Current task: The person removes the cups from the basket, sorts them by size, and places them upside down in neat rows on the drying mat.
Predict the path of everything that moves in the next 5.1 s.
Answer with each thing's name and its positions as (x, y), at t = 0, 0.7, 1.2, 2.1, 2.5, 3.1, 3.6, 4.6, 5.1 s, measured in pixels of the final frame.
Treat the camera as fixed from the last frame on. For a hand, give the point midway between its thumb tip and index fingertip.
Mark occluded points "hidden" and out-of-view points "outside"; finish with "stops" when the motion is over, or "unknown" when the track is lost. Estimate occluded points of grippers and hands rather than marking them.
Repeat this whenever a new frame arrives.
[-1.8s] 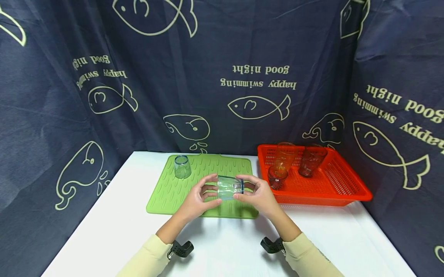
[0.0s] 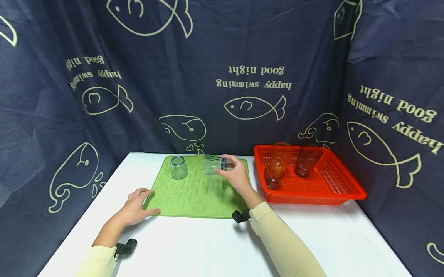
pale blue glass cup: (214, 165) (215, 165) (213, 163) (208, 165) (207, 166) stops
right hand: (217, 164) (216, 161) (213, 158) (207, 159) (205, 159) (203, 161) stops

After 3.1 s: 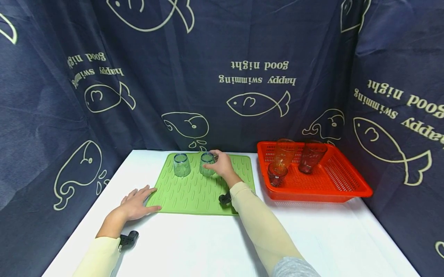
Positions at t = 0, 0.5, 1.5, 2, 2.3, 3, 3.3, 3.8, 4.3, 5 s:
right hand: (206, 159) (206, 159) (206, 161) (206, 161) (206, 161) (206, 161) (209, 162) (219, 165) (225, 174) (241, 189)

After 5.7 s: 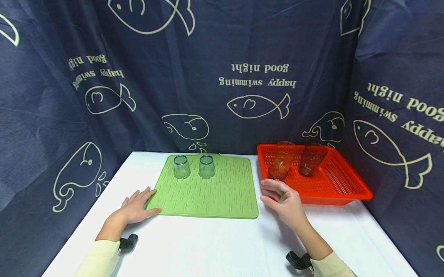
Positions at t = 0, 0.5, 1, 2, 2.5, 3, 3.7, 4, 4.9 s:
right hand: (264, 191) (283, 181) (291, 172) (285, 170) (284, 172) (283, 172) (282, 174) (281, 175) (279, 175)

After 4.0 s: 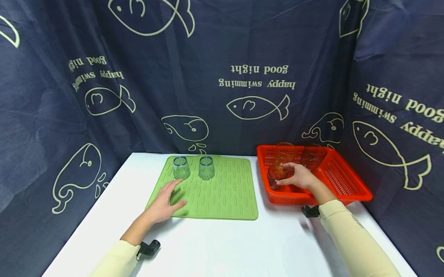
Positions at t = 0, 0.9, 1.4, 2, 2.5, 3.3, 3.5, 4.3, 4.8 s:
smoky gray glass cup: (277, 178) (276, 177) (277, 177) (278, 175) (280, 173) (274, 172) (271, 171) (257, 178) (250, 181)
left hand: (184, 191) (200, 187) (205, 187) (209, 185) (217, 181) (221, 178) (224, 178) (234, 179) (238, 180)
right hand: (281, 176) (279, 176) (278, 177) (280, 172) (282, 170) (275, 170) (272, 171) (256, 179) (249, 182)

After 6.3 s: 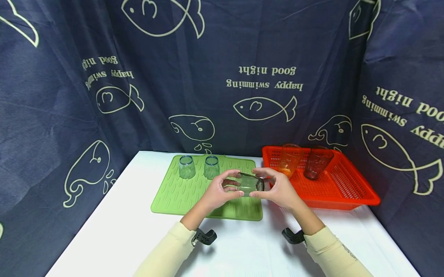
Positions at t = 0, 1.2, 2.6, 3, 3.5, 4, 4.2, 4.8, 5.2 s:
smoky gray glass cup: (250, 185) (244, 187) (237, 173) (235, 169) (236, 166) stops
left hand: (243, 183) (235, 187) (208, 184) (196, 186) (185, 191) (172, 194) (164, 196) (159, 200) (160, 200)
right hand: (252, 183) (249, 188) (242, 173) (239, 169) (238, 164) (239, 161) stops

